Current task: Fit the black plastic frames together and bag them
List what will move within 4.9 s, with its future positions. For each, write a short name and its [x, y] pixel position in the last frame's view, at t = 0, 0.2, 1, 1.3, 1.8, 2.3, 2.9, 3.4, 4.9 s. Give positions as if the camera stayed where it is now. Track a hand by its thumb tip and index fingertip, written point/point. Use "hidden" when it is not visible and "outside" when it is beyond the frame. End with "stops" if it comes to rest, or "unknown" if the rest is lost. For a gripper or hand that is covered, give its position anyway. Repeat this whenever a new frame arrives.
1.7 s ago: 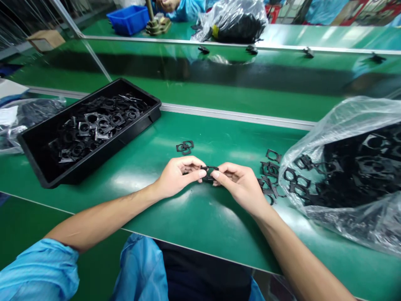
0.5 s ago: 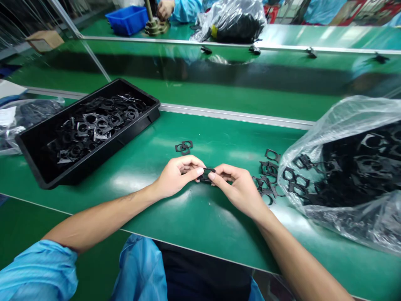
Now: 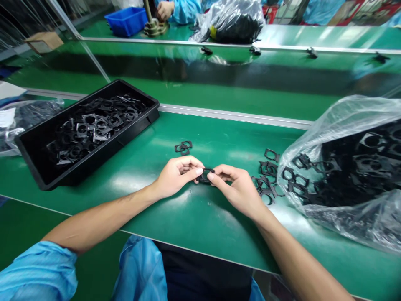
right hand: [206, 173]/[212, 183] [206, 173]/[211, 183] [207, 174]/[212, 183] [206, 173]/[211, 183] [207, 170]/[208, 169] [209, 168]/[211, 170] [208, 169]/[212, 175] [208, 170]/[211, 183] [207, 173]/[211, 184]

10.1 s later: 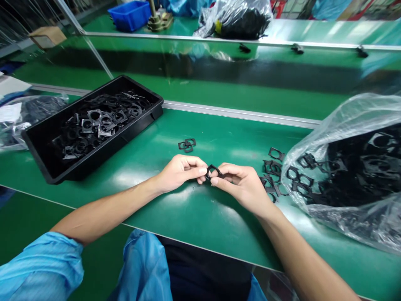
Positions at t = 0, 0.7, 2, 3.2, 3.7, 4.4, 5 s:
left hand: [211, 169]/[206, 174] [212, 166]/[202, 173] [213, 172]/[206, 175] [212, 170]/[205, 169] [210, 166]/[204, 162] [207, 170]/[204, 171] [207, 172]/[207, 173]
right hand: [208, 180]/[213, 181] [212, 174]/[212, 178] [213, 169]/[215, 178] [214, 168]/[213, 168] [209, 175]/[204, 169] [205, 180]/[205, 183] [207, 177]/[203, 183]

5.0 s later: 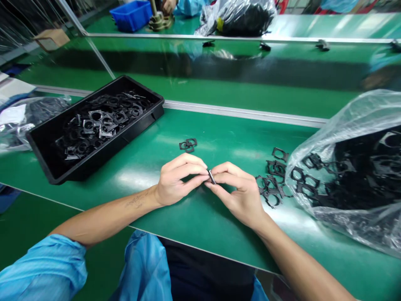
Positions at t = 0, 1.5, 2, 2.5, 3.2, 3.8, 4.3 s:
black plastic frame assembly: [211, 176] [211, 177] [211, 178] [210, 176] [212, 167] [214, 169] [211, 172]
left hand: [208, 174]/[208, 174] [209, 175]/[207, 175] [209, 175]/[208, 175] [212, 177]/[210, 173] [205, 163]/[211, 160] [205, 165]/[210, 164] [206, 170]/[210, 168]
right hand: [208, 179]/[204, 184] [205, 182]/[204, 185] [206, 181]/[205, 186] [211, 174]/[202, 176] [218, 169]/[219, 163] [229, 170]/[221, 167] [219, 177]/[210, 173]

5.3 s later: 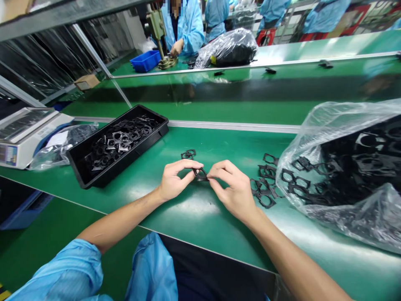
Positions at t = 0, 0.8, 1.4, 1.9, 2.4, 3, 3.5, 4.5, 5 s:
black plastic frame assembly: [200, 174] [204, 175] [206, 176] [205, 172] [204, 170] [200, 166] [124, 121] hidden hidden
left hand: [195, 169]/[201, 168] [200, 173]/[203, 171] [200, 176]/[207, 172] [198, 171]/[202, 169] [198, 169]/[202, 168] [194, 164]/[197, 163] [126, 123]/[128, 121] [135, 108]/[139, 110] [145, 117]/[147, 113]
right hand: [211, 175]/[206, 178] [207, 174]/[198, 176] [207, 175]/[198, 178] [207, 174]/[200, 173] [209, 171]/[201, 170] [209, 172]/[203, 163] [213, 169]/[207, 165] [213, 171]/[207, 171] [211, 173]/[203, 174]

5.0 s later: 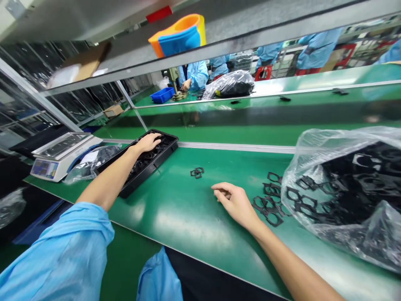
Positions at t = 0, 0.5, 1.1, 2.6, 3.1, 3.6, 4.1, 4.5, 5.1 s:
small clear bag of dark parts: [91, 162] [91, 162] [91, 162] [91, 162] [90, 150] outside [159, 150] [176, 179] [173, 170]
pair of black plastic frames: [226, 194] [224, 194] [228, 190] hidden hidden hidden [248, 205] [253, 213] [253, 213]
left hand: [160, 140]/[161, 137] [140, 158]/[140, 157] [158, 165]/[160, 165] [100, 157]/[109, 154] [70, 153]/[72, 156] outside [130, 104]/[121, 118] [184, 145]/[171, 150] [146, 152]/[152, 151]

